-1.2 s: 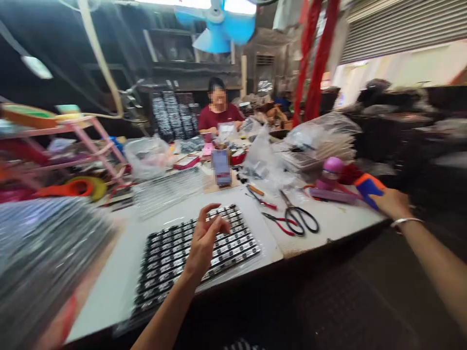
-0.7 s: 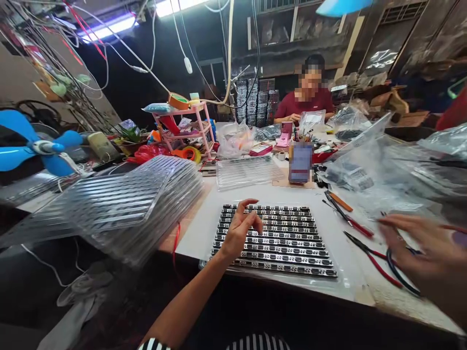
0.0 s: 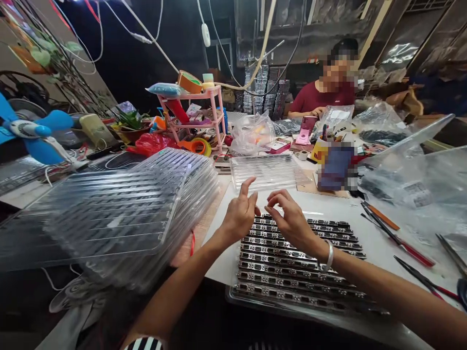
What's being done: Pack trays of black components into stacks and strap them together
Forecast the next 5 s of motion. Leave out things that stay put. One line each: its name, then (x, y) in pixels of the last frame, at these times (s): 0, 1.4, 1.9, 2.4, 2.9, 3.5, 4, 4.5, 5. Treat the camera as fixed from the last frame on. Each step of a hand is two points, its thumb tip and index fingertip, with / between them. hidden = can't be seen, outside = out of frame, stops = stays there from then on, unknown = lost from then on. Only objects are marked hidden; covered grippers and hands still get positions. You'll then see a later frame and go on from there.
left hand: (258, 194)/(255, 179) (247, 202)/(249, 190) (251, 208)/(251, 190) (250, 209)/(253, 191) (246, 207)/(251, 191) (245, 207)/(250, 190) (247, 207)/(250, 190) (246, 207)/(251, 193) (246, 208)/(250, 196)
right hand: (268, 207)/(270, 210) (252, 205)/(254, 205) (252, 205)/(255, 205) (252, 207)/(253, 203) (256, 205)/(255, 207) (254, 203)/(253, 203) (254, 204)/(253, 204) stops

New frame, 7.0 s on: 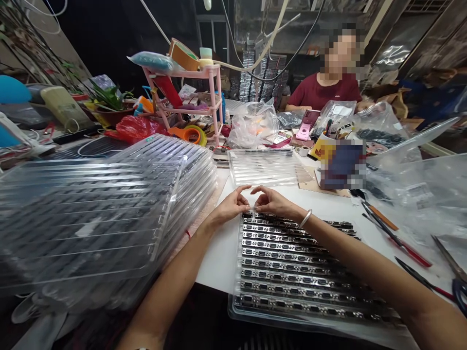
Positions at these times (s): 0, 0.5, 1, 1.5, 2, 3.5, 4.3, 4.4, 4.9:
left hand: (251, 209)/(252, 188) (250, 206)/(251, 191) (246, 206)/(247, 190) (243, 206)/(247, 191) (245, 206)/(249, 191) (256, 200)/(257, 197) (274, 205)/(278, 205) unknown
right hand: (256, 211)/(252, 196) (255, 206)/(252, 196) (253, 208)/(250, 207) (251, 209)/(251, 208) (250, 210)/(252, 210) (268, 208)/(270, 211) (277, 203)/(273, 205) (284, 211)/(285, 213) outside

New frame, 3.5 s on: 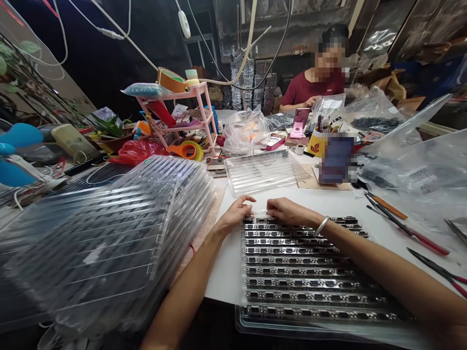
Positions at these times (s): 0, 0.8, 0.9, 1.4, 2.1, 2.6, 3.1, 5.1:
small black component: hidden hidden hidden (397, 330) outside (391, 339) outside hidden
left hand: (255, 206)/(256, 203) (266, 211)/(273, 210) unknown
right hand: (267, 212)/(271, 215) (269, 208)/(267, 210) (277, 215)/(278, 217) outside outside (411, 346)/(400, 338) outside/(399, 348) unknown

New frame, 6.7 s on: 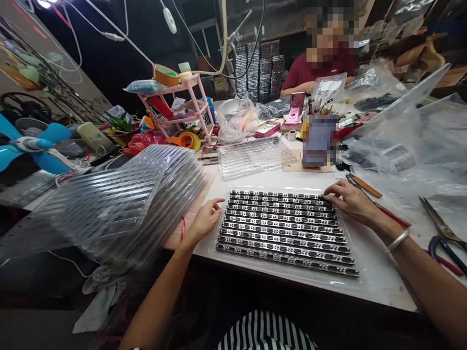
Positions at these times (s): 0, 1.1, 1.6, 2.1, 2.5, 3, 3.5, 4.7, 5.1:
left hand: (219, 207)/(224, 198) (236, 184)/(234, 182) (213, 214)/(213, 209) stops
right hand: (323, 196)/(323, 197) (333, 194)/(329, 186) (323, 208)/(321, 210) (315, 203)/(314, 210) (323, 200)/(321, 204) (318, 205)/(319, 212) (318, 206)/(316, 210) (317, 204)/(318, 211) (314, 204)/(315, 210)

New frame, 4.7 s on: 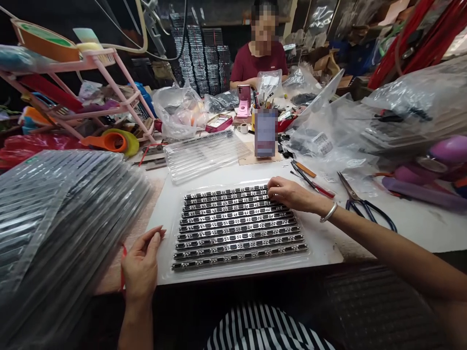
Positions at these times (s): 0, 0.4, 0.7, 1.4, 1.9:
left hand: (160, 233)/(159, 228) (161, 233)/(160, 227) (160, 233)/(160, 227) (273, 293)/(288, 290) (350, 292)/(356, 294)
right hand: (270, 195)/(272, 201) (268, 195)/(270, 200) (271, 192)/(272, 197) (376, 275)/(366, 272) (364, 297)/(349, 292)

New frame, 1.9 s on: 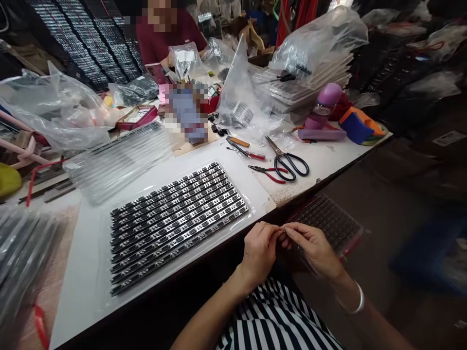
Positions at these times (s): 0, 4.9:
black electric tool with red trigger: (292, 75) (284, 123)
left hand: (278, 231)/(283, 230) (122, 293)/(103, 277)
right hand: (286, 230)/(279, 231) (264, 99)/(252, 58)

